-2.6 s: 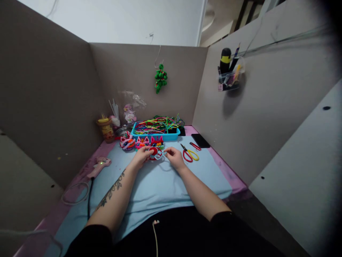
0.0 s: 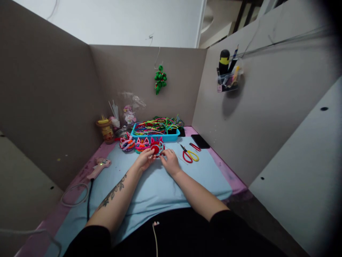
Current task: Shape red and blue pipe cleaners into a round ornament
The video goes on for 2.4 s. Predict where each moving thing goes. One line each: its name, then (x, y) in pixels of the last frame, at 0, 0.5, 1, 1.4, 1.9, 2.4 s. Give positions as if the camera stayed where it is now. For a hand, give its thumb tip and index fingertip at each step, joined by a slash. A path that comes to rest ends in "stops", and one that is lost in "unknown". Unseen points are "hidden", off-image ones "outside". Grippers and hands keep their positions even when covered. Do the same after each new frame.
red and light blue pipe cleaner ornament: (156, 150) (149, 147) (150, 148) (154, 150) (157, 151) (159, 152)
left hand: (156, 150)/(156, 150) (148, 147)/(148, 147) (148, 147)/(148, 147) (153, 150)/(153, 150) (156, 151)/(156, 150) (157, 153)/(157, 152)
right hand: (161, 156)/(160, 156) (157, 161)/(157, 163) (164, 155)/(161, 158) (176, 148)/(166, 153) (163, 155)/(162, 151) (164, 154)/(164, 151)

